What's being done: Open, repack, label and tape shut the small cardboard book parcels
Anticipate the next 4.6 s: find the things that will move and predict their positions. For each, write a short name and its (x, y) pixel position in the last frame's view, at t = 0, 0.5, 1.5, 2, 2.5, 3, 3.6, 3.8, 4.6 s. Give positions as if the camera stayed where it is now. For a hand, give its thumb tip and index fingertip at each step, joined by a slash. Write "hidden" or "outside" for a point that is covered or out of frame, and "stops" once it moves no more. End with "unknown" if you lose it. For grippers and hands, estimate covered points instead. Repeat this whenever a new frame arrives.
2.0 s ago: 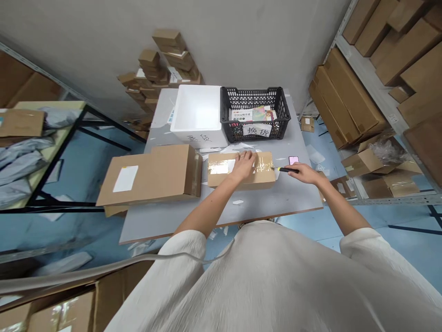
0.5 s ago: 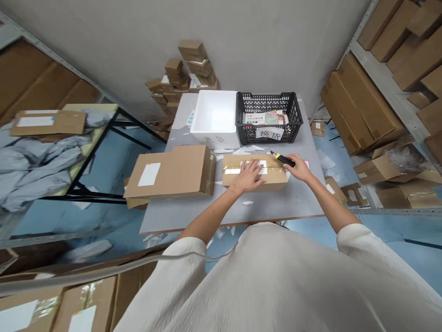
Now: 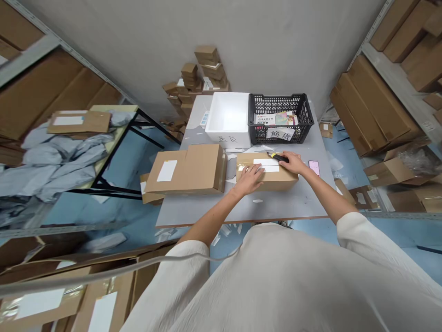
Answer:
small taped cardboard parcel: (267, 171) (265, 169) (267, 171) (268, 170) (264, 172) (260, 166) (254, 171) stops
black and yellow utility knife: (279, 158) (284, 160) (284, 154) (279, 146) (283, 147) (291, 153) (287, 165) (290, 164) (294, 166)
left hand: (261, 182)/(265, 171) (253, 178)/(257, 170) (272, 173)/(270, 162) (281, 185)/(276, 166) (278, 186)/(276, 164) (263, 187)/(273, 165) (265, 185)/(270, 167) (269, 183)/(273, 167) (268, 185)/(272, 170)
right hand: (279, 162)/(279, 158) (283, 163)/(284, 160) (282, 157)/(284, 155) (279, 150)/(280, 148) (283, 152)/(284, 149) (289, 157)/(291, 155) (283, 167)/(286, 166) (287, 167)/(289, 169) (296, 168)/(296, 168)

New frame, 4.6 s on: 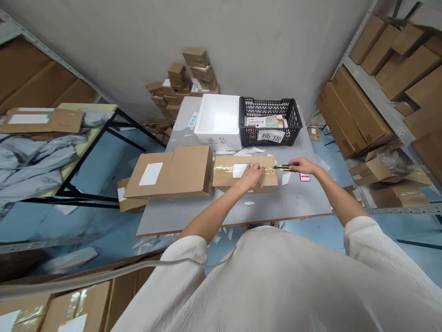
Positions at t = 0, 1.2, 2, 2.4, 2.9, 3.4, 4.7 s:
black and yellow utility knife: (285, 167) (287, 173) (284, 173) (284, 177) (284, 175) (283, 174) (285, 169)
left hand: (260, 187)/(264, 172) (260, 187)/(264, 172) (259, 170)/(262, 160) (259, 172)/(263, 160) (260, 172)/(261, 160) (261, 173)/(262, 159) (238, 186)/(226, 163)
right hand: (287, 169)/(287, 169) (287, 173)/(287, 176) (287, 174)/(285, 174) (287, 181)/(282, 175) (287, 180)/(282, 173) (286, 179)/(282, 172) (283, 174)/(283, 171)

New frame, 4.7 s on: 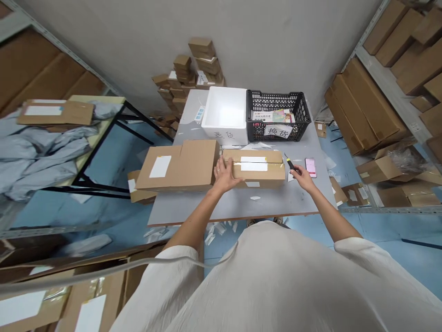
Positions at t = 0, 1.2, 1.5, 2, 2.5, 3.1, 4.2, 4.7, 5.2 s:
small taped cardboard parcel: (253, 168) (260, 178) (260, 172) (260, 166) (261, 172) (262, 169) (263, 160) stops
black and yellow utility knife: (292, 165) (295, 156) (292, 162) (288, 170) (293, 169) (295, 156) (288, 153) (268, 150) (248, 154)
left hand: (245, 180)/(233, 158) (246, 172)/(237, 163) (240, 165)/(233, 152) (240, 179)/(235, 171) (239, 184)/(233, 173) (239, 173)/(239, 165) (249, 170)/(248, 157) (248, 171)/(248, 160) (248, 171)/(249, 161)
right hand: (290, 170)/(289, 167) (292, 158)/(292, 160) (289, 164)/(290, 164) (286, 172)/(288, 173) (291, 172)/(293, 173) (293, 160)/(293, 157) (285, 157)/(287, 155) (270, 152)/(270, 156) (251, 153)/(252, 157)

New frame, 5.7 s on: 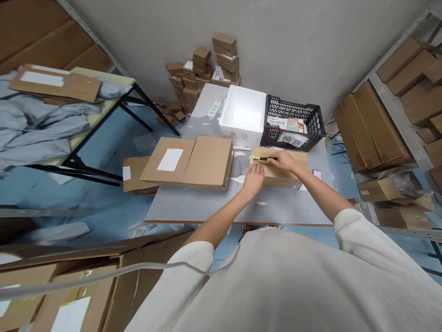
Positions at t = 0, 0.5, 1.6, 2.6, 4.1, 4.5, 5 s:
black and yellow utility knife: (264, 159) (266, 159) (295, 164) (315, 168) (316, 165) (313, 164) (311, 166)
left hand: (262, 175)/(262, 166) (262, 176)/(262, 165) (265, 175)/(263, 164) (268, 176)/(272, 169) (283, 181)/(287, 164) stops
right hand: (266, 161)/(266, 161) (270, 161)/(270, 161) (295, 166)/(295, 164) (320, 167)/(316, 172) (318, 166)/(317, 169) (314, 166)/(312, 166) (315, 167)/(311, 169)

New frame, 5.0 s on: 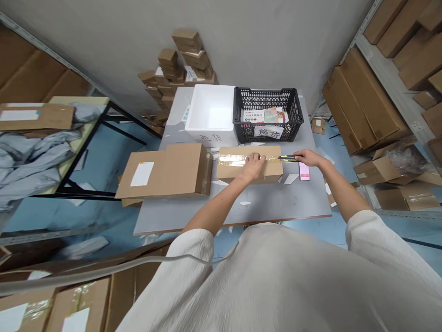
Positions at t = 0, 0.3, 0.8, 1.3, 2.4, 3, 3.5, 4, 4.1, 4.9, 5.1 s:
left hand: (263, 179)/(265, 160) (263, 179)/(265, 160) (263, 179)/(265, 160) (262, 179)/(265, 161) (262, 160)/(263, 149) (262, 159)/(262, 149) (263, 159)/(263, 150) (275, 161)/(273, 149) (275, 161)/(274, 148) (273, 157)/(273, 148) (273, 156)/(273, 149)
right hand: (294, 159)/(292, 161) (294, 162)/(293, 165) (294, 165)/(293, 168) (295, 162)/(297, 164) (291, 169)/(289, 163) (292, 167)/(291, 161) (294, 164)/(294, 159) (293, 167)/(293, 162) (293, 166)/(293, 161) (294, 163)/(293, 158) (295, 163)/(294, 158)

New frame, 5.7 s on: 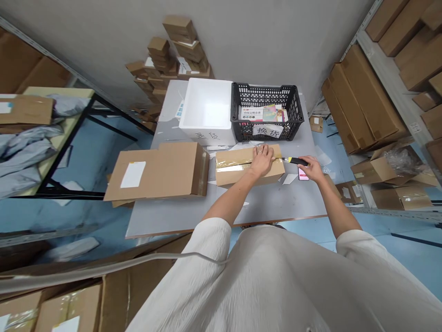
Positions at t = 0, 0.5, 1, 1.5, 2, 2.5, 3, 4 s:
small taped cardboard parcel: (249, 165) (249, 165) (249, 165) (249, 165) (236, 195) (228, 197) (227, 194) (220, 186)
black and yellow utility knife: (296, 160) (287, 173) (291, 172) (298, 160) (271, 156) (260, 155) (264, 166) (262, 150)
left hand: (274, 157)/(273, 149) (270, 166)/(272, 159) (270, 167)/(271, 160) (269, 170)/(270, 160) (249, 187)/(250, 175) (245, 195)/(250, 179) (233, 180)/(236, 173) (248, 191)/(254, 166)
right hand: (296, 163)/(296, 158) (287, 177)/(288, 170) (291, 175)/(291, 169) (298, 164)/(299, 157) (273, 162)/(271, 158) (261, 160)/(264, 160) (266, 172)/(267, 170) (261, 154)/(264, 153)

